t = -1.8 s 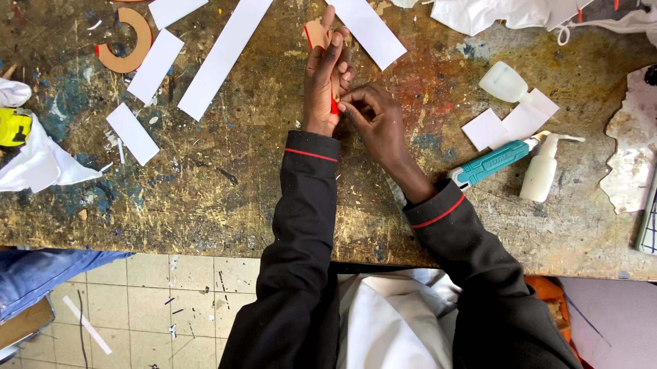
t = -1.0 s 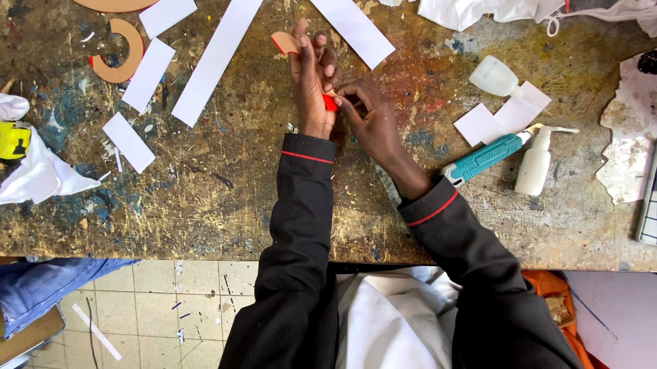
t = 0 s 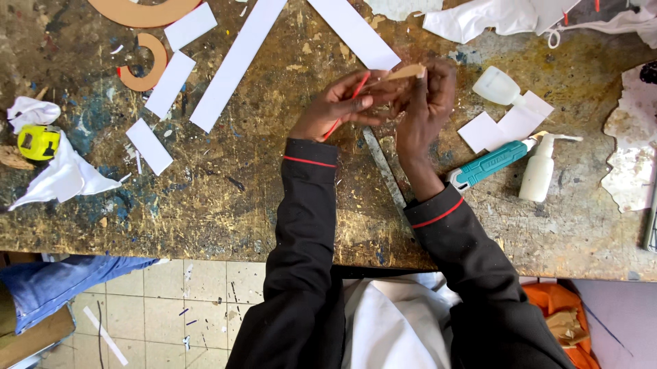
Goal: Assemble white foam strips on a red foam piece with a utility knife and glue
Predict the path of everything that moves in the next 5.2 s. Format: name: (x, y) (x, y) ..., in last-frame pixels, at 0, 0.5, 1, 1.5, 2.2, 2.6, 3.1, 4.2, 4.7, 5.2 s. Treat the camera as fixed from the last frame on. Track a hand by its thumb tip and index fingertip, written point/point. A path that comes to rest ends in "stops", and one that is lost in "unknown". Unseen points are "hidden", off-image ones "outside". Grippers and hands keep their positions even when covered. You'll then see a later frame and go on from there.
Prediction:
red r-shaped foam piece: (349, 103) (286, 78) (320, 83) (322, 84) (333, 82) (330, 83) (337, 81) (326, 79) (339, 83) (333, 83)
brown backing paper scrap: (402, 74) (397, 107) (373, 104) (354, 102) hidden hidden hidden hidden hidden hidden
left hand: (370, 103)/(382, 74) (298, 65)/(292, 40) (334, 64)/(327, 24) (336, 65)/(326, 25) (346, 65)/(335, 28) (341, 63)/(329, 27) (351, 63)/(341, 28) (337, 59)/(333, 27) (351, 63)/(349, 34) (345, 64)/(343, 32)
right hand: (424, 71)/(420, 68) (403, 106)/(398, 109) (339, 116)/(339, 106) (334, 126)/(332, 116) (342, 118)/(342, 115) (338, 121)/(339, 121) (348, 122)/(344, 117) (337, 122)/(337, 114) (350, 112)/(352, 102) (341, 117)/(342, 122)

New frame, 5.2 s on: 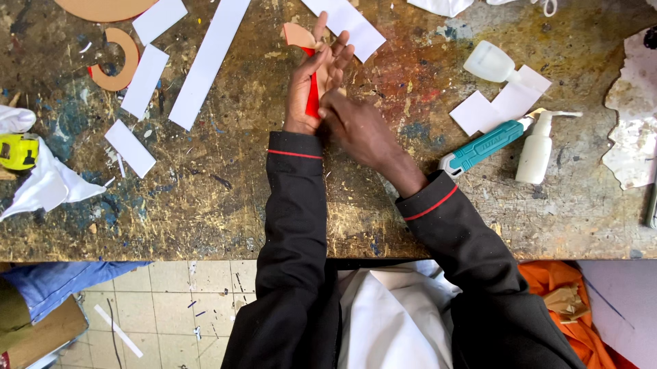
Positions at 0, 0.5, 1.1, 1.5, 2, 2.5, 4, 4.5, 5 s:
red r-shaped foam piece: (314, 74) (311, 74) (321, 73) (347, 84) (343, 82) (348, 92) (323, 92) (323, 104) (373, 172)
teal utility knife: (486, 147) (486, 147) (486, 147) (486, 147) (486, 147) (486, 147) (486, 147) (486, 147) (526, 126)
flat metal file: (385, 184) (385, 184) (385, 184) (385, 184) (385, 184) (385, 184) (385, 184) (355, 189) (414, 141)
curled brown backing paper: hidden hidden hidden hidden hidden (376, 68) outside (476, 17) (476, 17)
left hand: (326, 52)/(322, 16) (316, 49)/(314, 15) (327, 53)/(322, 19) (369, 76)/(369, 32) (350, 65)/(370, 42) (352, 77)/(382, 60) (315, 78)/(351, 46) (323, 95)/(337, 96) (365, 201)/(363, 174)
right hand: (324, 111)/(325, 116) (320, 118)/(325, 114) (333, 117)/(335, 111) (379, 70)/(391, 59) (356, 87)/(356, 79) (395, 61)/(395, 60) (455, 56)/(457, 34) (363, 188)/(372, 165) (436, 132)/(424, 123)

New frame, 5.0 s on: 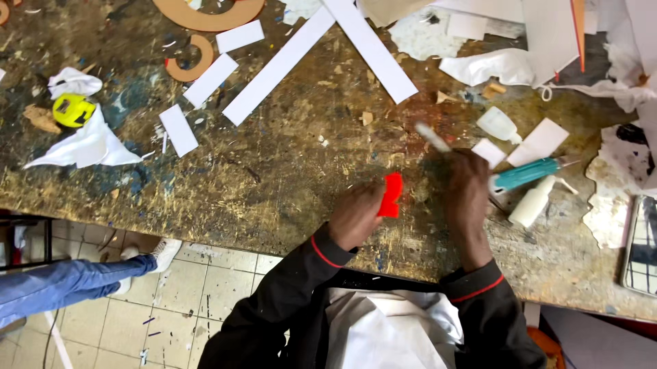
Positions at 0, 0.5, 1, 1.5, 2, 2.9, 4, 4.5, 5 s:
long white foam strip: (280, 65) (280, 65) (320, 138) (349, 140) (360, 128) (438, 30) (465, 70) stops
long white foam strip: (371, 45) (371, 45) (371, 45) (371, 45) (371, 45) (371, 45) (410, 117) (368, 190) (360, 210)
flat metal file: (448, 152) (471, 162) stops
left hand: (380, 217)/(383, 193) (318, 94)/(316, 85) (335, 190)/(325, 181) (375, 211)/(358, 185) (422, 253)/(412, 207) (386, 129)/(378, 113) (401, 185)/(407, 173) (335, 226)/(338, 222) (311, 212)/(333, 203)
right hand: (453, 166)/(444, 158) (438, 169)/(436, 166) (444, 173)/(438, 171) (396, 220)/(376, 215) (417, 215)/(394, 204) (465, 98)/(492, 91) (414, 203)/(408, 176) outside (442, 210)/(446, 202)

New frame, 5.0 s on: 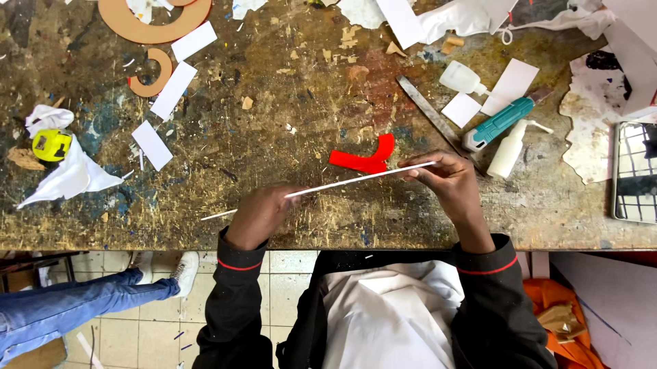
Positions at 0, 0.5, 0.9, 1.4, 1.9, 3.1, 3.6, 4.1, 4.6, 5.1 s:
red r-shaped foam piece: (365, 160) (365, 160) (367, 172) (378, 175) (379, 174) (389, 170) (396, 167) (393, 168) (392, 168) (390, 162)
long white foam strip: (323, 188) (283, 202) (266, 200) (272, 197) (283, 190) (282, 195) (285, 197) (291, 207) (305, 182) (301, 163)
left hand: (284, 200)/(305, 187) (354, 196)/(362, 190) (341, 175)/(335, 172) (349, 166)/(346, 161) (364, 159)/(365, 155) (371, 161)/(369, 159) (382, 171)/(378, 167) (387, 215)/(384, 209) (392, 206)/(405, 202) (393, 185)/(398, 169)
right hand: (407, 174)/(410, 164) (384, 194)/(386, 177) (384, 182)/(386, 171) (366, 197)/(392, 173) (373, 202)/(384, 173) (396, 189)/(392, 175) (399, 184)/(400, 174) (399, 186)/(401, 180) (399, 186)/(400, 180) (395, 189)/(392, 179)

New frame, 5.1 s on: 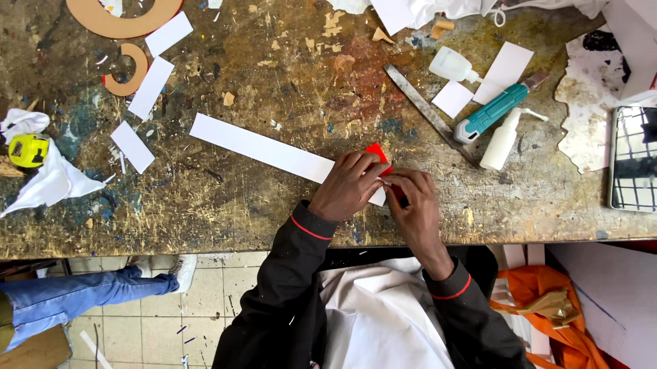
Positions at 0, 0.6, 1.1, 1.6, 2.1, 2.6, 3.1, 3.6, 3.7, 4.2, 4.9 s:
red r-shaped foam piece: (379, 159) (371, 165) (370, 163) (370, 163) (370, 163) (370, 163) (370, 163) (371, 129) (383, 113) (395, 108) (395, 108)
long white foam strip: (289, 159) (283, 178) (286, 190) (283, 205) (277, 203) stops
teal utility knife: (493, 112) (493, 112) (498, 106) (507, 102) (514, 164) (501, 177) (412, 189) (400, 159) (410, 145) (433, 156) (421, 153)
short white foam rectangle: (503, 74) (503, 74) (503, 74) (503, 74) (503, 74) (519, 88) (363, 202) (359, 174) (359, 174) (366, 173) (372, 170)
left hand: (384, 181)/(389, 164) (375, 201)/(373, 176) (379, 204)/(372, 175) (377, 209)/(366, 181) (435, 177)/(433, 160) (503, 111)/(502, 82) (379, 222)/(355, 186) (380, 210)/(369, 161) (379, 205)/(368, 161) (388, 203)/(377, 155) (391, 198)/(374, 150)
right hand: (385, 186)/(382, 176) (383, 187)/(381, 177) (463, 124)/(478, 110) (475, 128)/(491, 107) (489, 167)/(511, 159) (489, 182)/(507, 174) (405, 202)/(427, 192) (400, 167)/(411, 161) (409, 154)/(423, 147) (420, 156)/(434, 151) (414, 150)/(432, 147)

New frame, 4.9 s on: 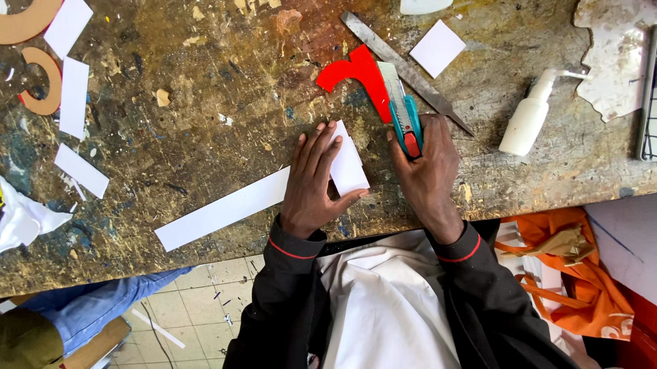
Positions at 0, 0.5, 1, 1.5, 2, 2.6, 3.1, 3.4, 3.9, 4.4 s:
teal utility knife: (404, 121) (404, 122) (404, 123) (405, 122) (408, 144) (373, 177) (364, 176) (357, 173) (360, 185) (379, 194)
short white foam rectangle: (345, 160) (348, 158) (348, 158) (348, 157) (344, 156) (339, 156) (334, 158) (331, 159) (326, 164) (332, 161)
left hand: (372, 193)/(343, 138) (373, 189)/(344, 140) (372, 190)/(351, 160) (372, 187)/(350, 158) (368, 187)/(350, 157) (363, 181)/(351, 156) (358, 183)/(350, 155) stops
right hand: (391, 130)/(413, 121) (393, 132)/(412, 121) (393, 130)/(411, 122) (394, 134)/(412, 124) (396, 159)/(417, 137) (382, 205)/(375, 164) (370, 203)/(364, 163) (365, 199)/(358, 156) (371, 224)/(365, 174) (389, 225)/(387, 175)

